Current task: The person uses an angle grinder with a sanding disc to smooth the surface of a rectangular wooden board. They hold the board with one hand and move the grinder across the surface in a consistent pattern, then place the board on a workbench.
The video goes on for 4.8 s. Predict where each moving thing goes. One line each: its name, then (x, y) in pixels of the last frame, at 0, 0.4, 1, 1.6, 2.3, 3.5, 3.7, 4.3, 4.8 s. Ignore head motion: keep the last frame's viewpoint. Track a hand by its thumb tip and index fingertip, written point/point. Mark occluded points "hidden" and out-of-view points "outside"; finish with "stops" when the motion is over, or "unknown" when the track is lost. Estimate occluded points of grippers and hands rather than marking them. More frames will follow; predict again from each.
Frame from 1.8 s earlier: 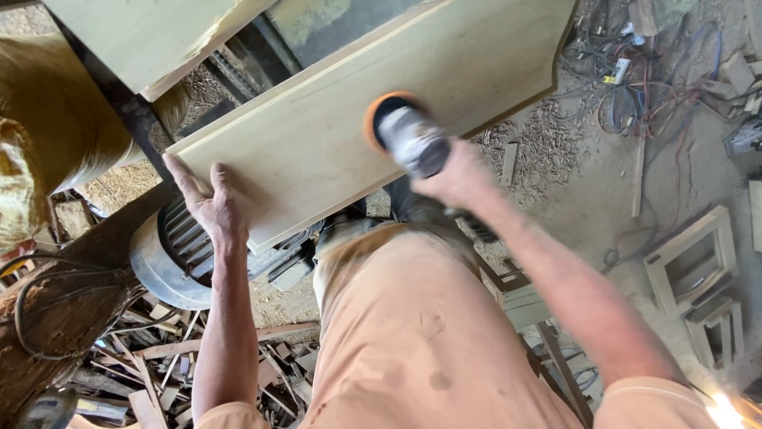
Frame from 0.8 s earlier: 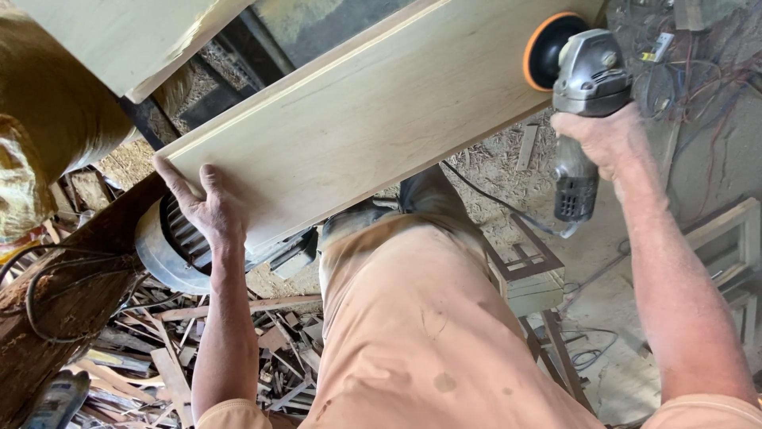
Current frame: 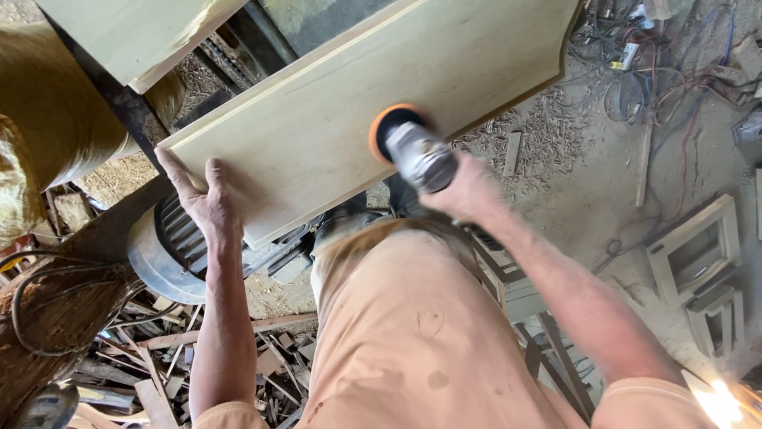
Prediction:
angle grinder with orange sanding disc: (425, 162) (559, 109) (594, 84) (510, 116) (375, 179) (589, 66) (609, 32) outside (496, 29)
right hand: (418, 199)/(439, 175) (526, 129)/(541, 111) (565, 107)/(574, 86) (487, 144)/(499, 125) (377, 209)/(399, 181) (561, 85)/(569, 78) (580, 59)/(587, 40) (616, 2)/outside (477, 67)/(484, 50)

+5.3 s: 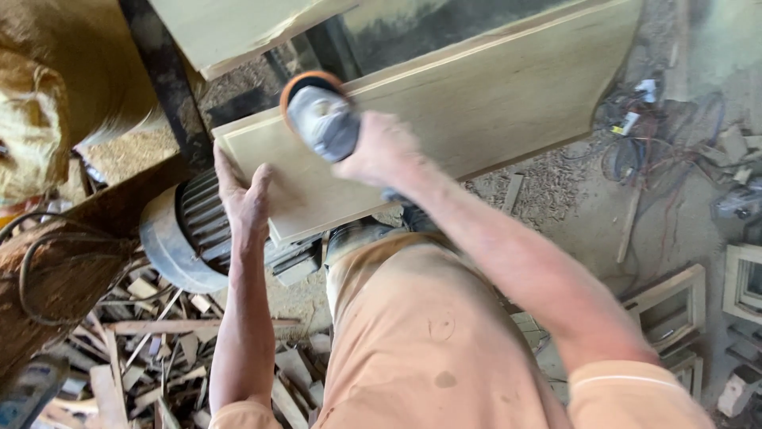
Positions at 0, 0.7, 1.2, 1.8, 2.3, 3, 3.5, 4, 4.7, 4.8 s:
angle grinder with orange sanding disc: (333, 133) (639, 74) (590, 72) (306, 144) (366, 139) (643, 63) (645, 55) (488, 94) (314, 167) (361, 149)
pale wooden board with a curved end: (426, 119) (427, 125) (426, 129) (406, 133) (409, 134) (416, 140) (415, 134) (412, 131) (401, 136) (402, 133)
left hand: (269, 162)/(212, 136) (266, 156)/(217, 141) (285, 209)/(242, 178) (297, 210)/(252, 183) (294, 210)/(248, 183) (295, 206)/(255, 191) (295, 203)/(253, 191) (292, 212)/(247, 186) stops
right hand: (346, 160)/(355, 151) (606, 85)/(614, 67) (558, 92)/(566, 84) (299, 180)/(318, 157) (358, 171)/(378, 148) (611, 89)/(615, 73) (614, 80)/(622, 67) (469, 122)/(481, 110) (311, 196)/(333, 166) (354, 185)/(376, 159)

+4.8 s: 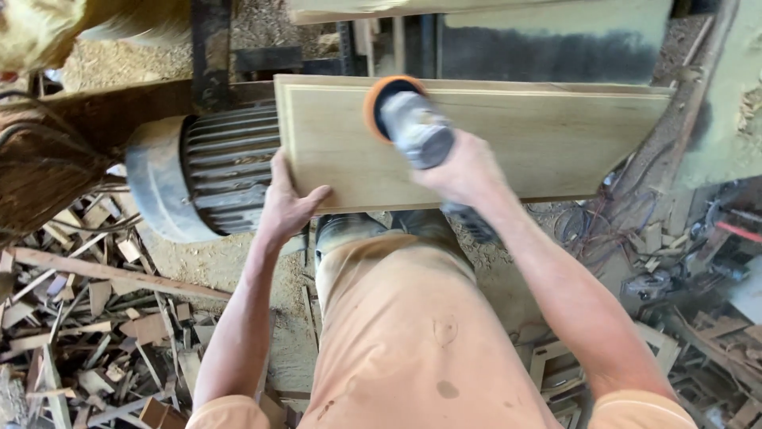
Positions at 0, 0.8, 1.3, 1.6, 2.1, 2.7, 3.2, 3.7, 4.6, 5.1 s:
angle grinder with orange sanding disc: (425, 143) (676, 157) (583, 159) (505, 156) (356, 161) (596, 162) (674, 163) (566, 153) (475, 192) (622, 189)
pale wooden board with a curved end: (464, 141) (455, 148) (459, 143) (455, 144) (462, 144) (454, 149) (451, 148) (455, 146) (448, 145) (459, 144)
left hand: (330, 185)/(291, 143) (337, 183)/(296, 158) (329, 187)/(292, 155) (321, 192)/(293, 152) (314, 187)/(292, 149) (324, 188)/(288, 163) (332, 187)/(295, 163) (323, 190)/(288, 160) (274, 175)/(270, 157) (326, 175)/(292, 156)
right hand: (410, 175)/(432, 156) (649, 164)/(656, 157) (546, 174)/(567, 161) (474, 182)/(496, 169) (362, 194)/(379, 174) (558, 175)/(576, 168) (644, 168)/(649, 160) (527, 173)/(545, 159) (460, 219)/(477, 201) (597, 200)/(606, 186)

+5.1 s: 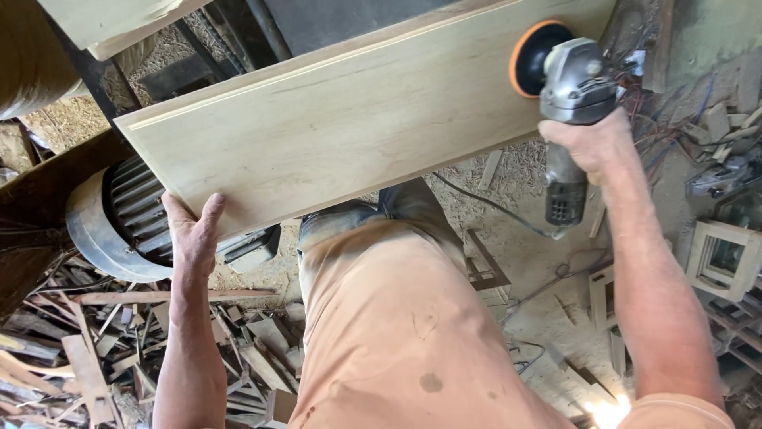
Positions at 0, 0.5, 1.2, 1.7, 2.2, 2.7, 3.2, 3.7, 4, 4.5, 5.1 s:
angle grinder with orange sanding disc: (573, 112) (566, 117) (435, 142) (333, 168) (352, 159) (625, 74) (576, 79) (351, 171) (524, 72) (665, 10) (434, 131)
pale wooden board with a curved end: (371, 112) (374, 108) (366, 116) (356, 119) (384, 110) (383, 108) (415, 56) (412, 61) (417, 60) (413, 69) (403, 78)
left hand: (220, 197)/(191, 184) (222, 192)/(192, 182) (209, 195)/(198, 182) (189, 197)/(194, 176) (196, 199)/(204, 186) (214, 194)/(205, 206) (252, 184)/(260, 193) (199, 89)/(192, 88) (197, 88)/(200, 99) (198, 97)/(211, 123) (188, 93)/(207, 109)
right hand: (544, 134)/(554, 112) (534, 138)/(551, 113) (409, 173)/(433, 160) (318, 212)/(345, 179) (346, 194)/(371, 164) (591, 101)/(596, 88) (547, 122)/(562, 107) (366, 202)/(388, 171) (491, 115)/(511, 100) (626, 39)/(637, 25) (411, 172)/(440, 143)

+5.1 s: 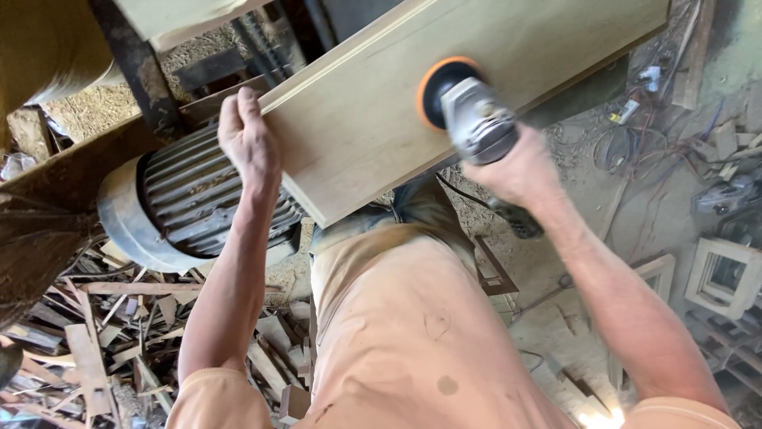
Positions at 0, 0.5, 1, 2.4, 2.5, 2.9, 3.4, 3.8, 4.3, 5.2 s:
angle grinder with orange sanding disc: (483, 136) (387, 174) (582, 81) (377, 178) (365, 193) (486, 165) (649, 59) (657, 55) (438, 178) (540, 156)
pale wooden board with a curved end: (452, 83) (452, 78) (463, 73) (434, 87) (441, 91) (452, 79) (461, 73) (458, 66) (440, 94) (439, 88)
left hand: (245, 89)/(261, 105) (257, 89)/(264, 102) (258, 95)/(262, 107) (243, 95)/(261, 115) (254, 96)/(261, 114) (272, 96)/(254, 91) (261, 102)/(256, 106) (265, 97)/(260, 101) (264, 103)/(258, 103) (276, 102)/(255, 99)
right hand: (459, 175)/(487, 148) (384, 209)/(412, 179) (550, 107)/(577, 93) (375, 211)/(398, 180) (367, 224)/(392, 195) (467, 199)/(490, 181) (616, 89)/(626, 70) (621, 86)/(633, 66) (425, 210)/(447, 176) (507, 187)/(531, 176)

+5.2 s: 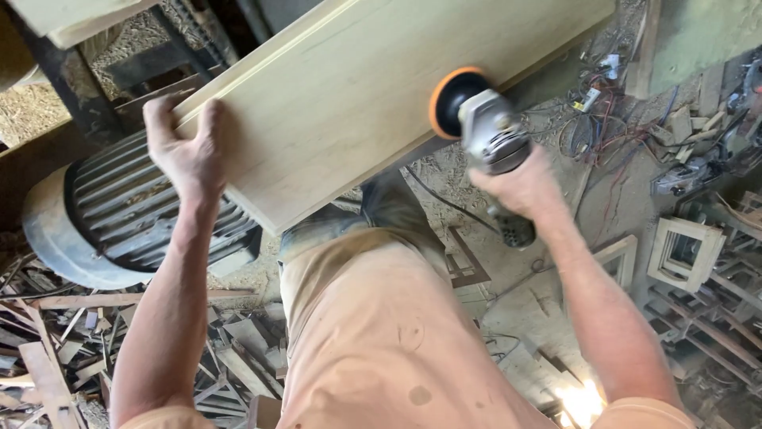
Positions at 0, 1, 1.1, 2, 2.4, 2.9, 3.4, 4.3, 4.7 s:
angle grinder with orange sanding disc: (497, 148) (447, 162) (417, 180) (315, 238) (460, 159) (432, 148) (312, 223) (685, 175) outside
pale wooden board with a curved end: (391, 79) (400, 78) (394, 76) (398, 78) (399, 87) (384, 88) (385, 81) (435, 41) (435, 41)
left hand: (212, 96)/(186, 94) (211, 101)/(192, 104) (211, 103)/(193, 100) (211, 106)/(212, 104) (208, 111)/(204, 115) (187, 162)/(203, 171) (193, 160)/(216, 165) (545, 262)/(586, 231) (506, 146)/(539, 110)
right hand: (465, 181)/(490, 169) (426, 189)/(447, 179) (400, 207)/(421, 197) (318, 272)/(337, 232) (436, 183)/(448, 169) (413, 178)/(426, 165) (315, 253)/(336, 218) (687, 183)/(652, 154) outside

